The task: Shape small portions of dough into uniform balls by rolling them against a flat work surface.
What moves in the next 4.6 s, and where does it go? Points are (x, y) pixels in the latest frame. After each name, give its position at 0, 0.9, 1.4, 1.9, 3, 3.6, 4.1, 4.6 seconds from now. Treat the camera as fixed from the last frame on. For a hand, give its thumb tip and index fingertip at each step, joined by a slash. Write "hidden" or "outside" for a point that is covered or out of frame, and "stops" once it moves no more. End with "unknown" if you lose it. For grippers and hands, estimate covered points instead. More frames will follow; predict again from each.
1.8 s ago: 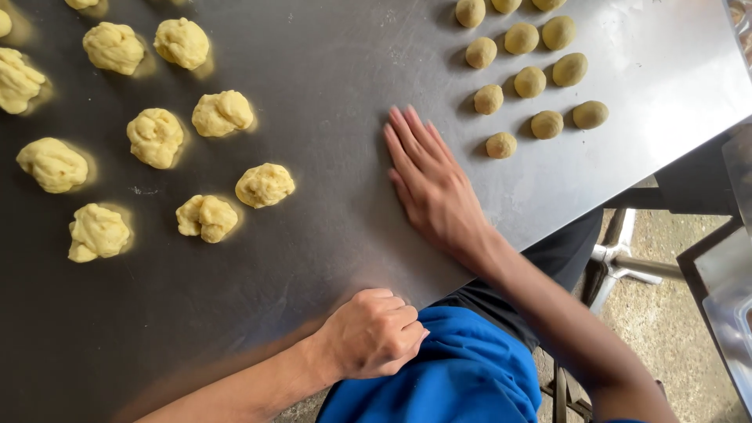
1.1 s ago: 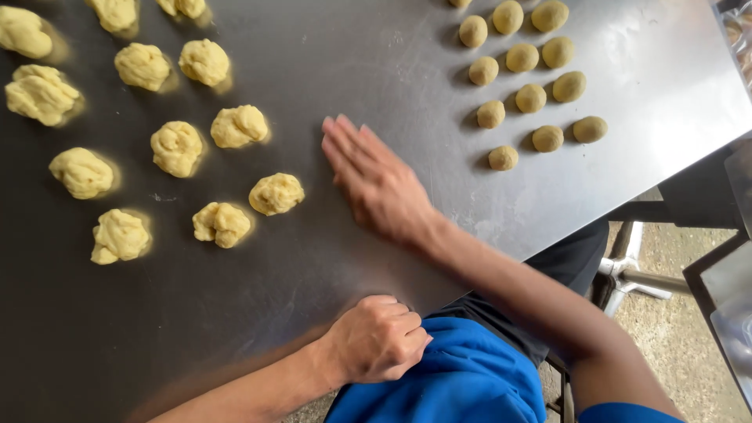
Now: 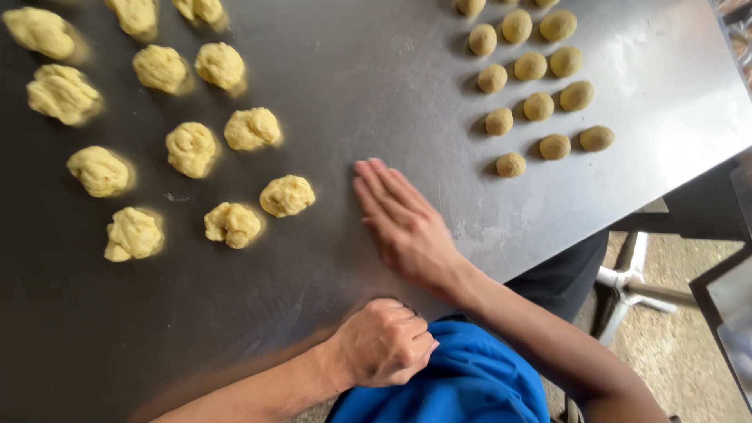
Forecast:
right hand: (368, 207)/(357, 171) (347, 229)/(335, 193) (334, 211)/(323, 173) (354, 196)/(344, 158) (408, 187)/(398, 150) (411, 242)/(395, 214) (394, 237)/(380, 209) (387, 223)/(376, 188)

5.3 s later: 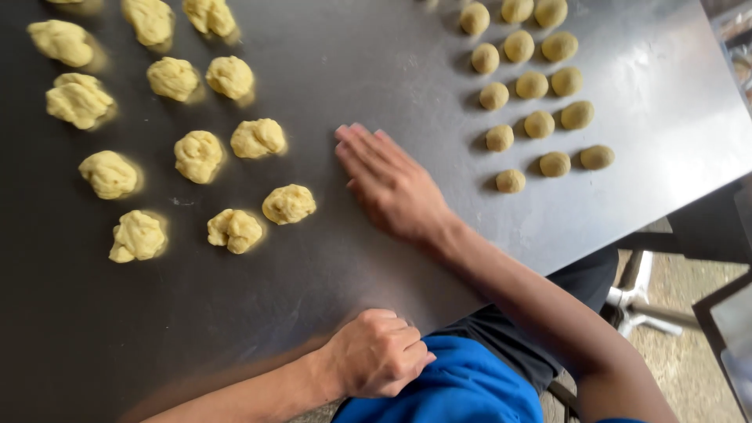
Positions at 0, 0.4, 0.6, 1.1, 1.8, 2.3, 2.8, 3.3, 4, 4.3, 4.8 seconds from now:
right hand: (351, 185)/(341, 152) (406, 247)/(395, 216) (348, 208)/(338, 170) (419, 262)/(407, 231) (421, 247)/(412, 210) (409, 179)/(402, 144) (365, 157)/(359, 122) (357, 212)/(341, 179) (347, 185)/(335, 148) (422, 234)/(413, 198) (391, 174)/(381, 138)

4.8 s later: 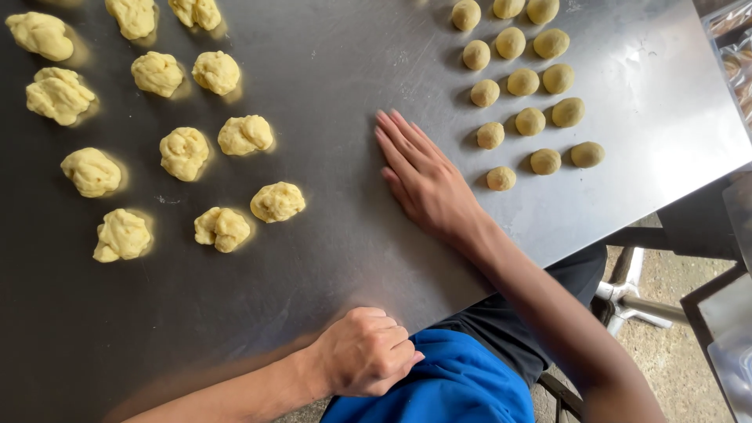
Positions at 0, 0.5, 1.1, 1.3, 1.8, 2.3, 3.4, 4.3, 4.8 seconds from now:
right hand: (384, 172)/(375, 135) (364, 158)/(358, 121) (364, 169)/(356, 129) (409, 229)/(401, 192) (371, 213)/(365, 172) (429, 201)/(419, 165) (320, 211)/(317, 151) (386, 246)/(373, 213) (378, 180)/(368, 143)

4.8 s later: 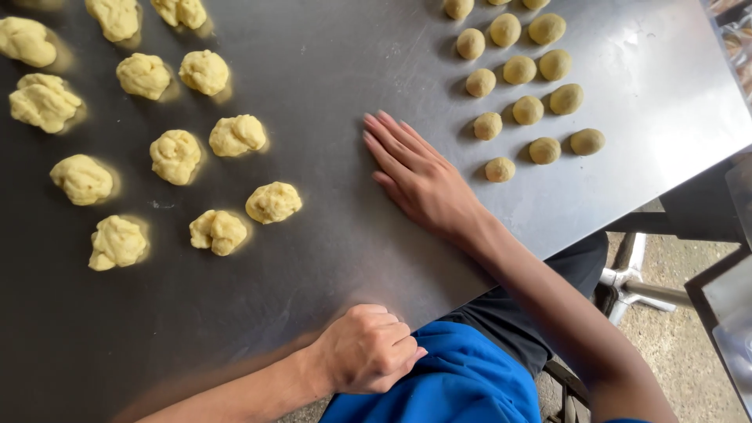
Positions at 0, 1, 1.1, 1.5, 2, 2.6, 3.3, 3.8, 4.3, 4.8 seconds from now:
right hand: (374, 177)/(361, 139) (359, 261)/(358, 205) (324, 232)/(319, 170) (404, 224)/(394, 180) (361, 177)/(352, 128) (362, 174)/(349, 132) (382, 205)/(367, 163) (342, 165)/(332, 120) (327, 174)/(316, 127) (395, 192)/(381, 146)

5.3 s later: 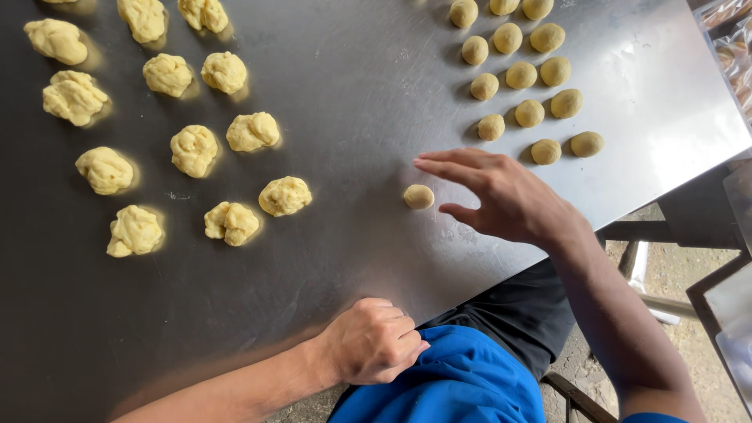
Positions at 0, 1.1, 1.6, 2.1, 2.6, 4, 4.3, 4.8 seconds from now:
right hand: (442, 208)/(413, 164) (361, 225)/(355, 165) (335, 211)/(336, 147) (326, 220)/(322, 154) (355, 246)/(362, 177) (366, 183)/(358, 136) (366, 239)/(363, 189) (388, 236)/(383, 187)

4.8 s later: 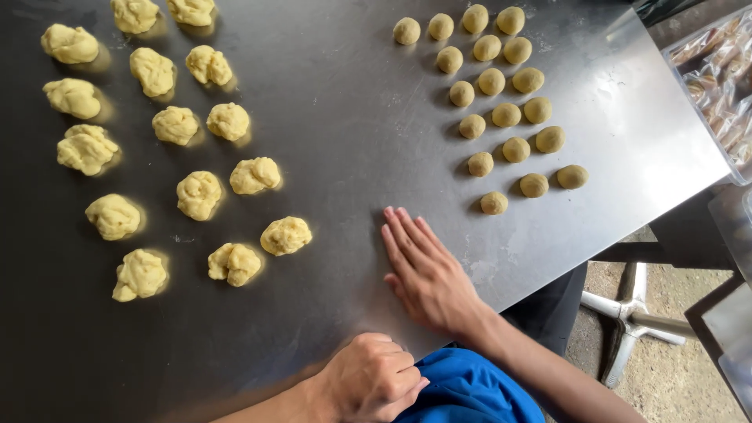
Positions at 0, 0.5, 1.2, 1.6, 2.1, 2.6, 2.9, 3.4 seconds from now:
right hand: (385, 270)/(380, 223) (384, 237)/(384, 186) (374, 272)/(371, 219) (389, 219)/(377, 177) (371, 200)/(363, 161) (350, 234)/(345, 181) (402, 218)/(390, 173) (404, 263)/(383, 219)

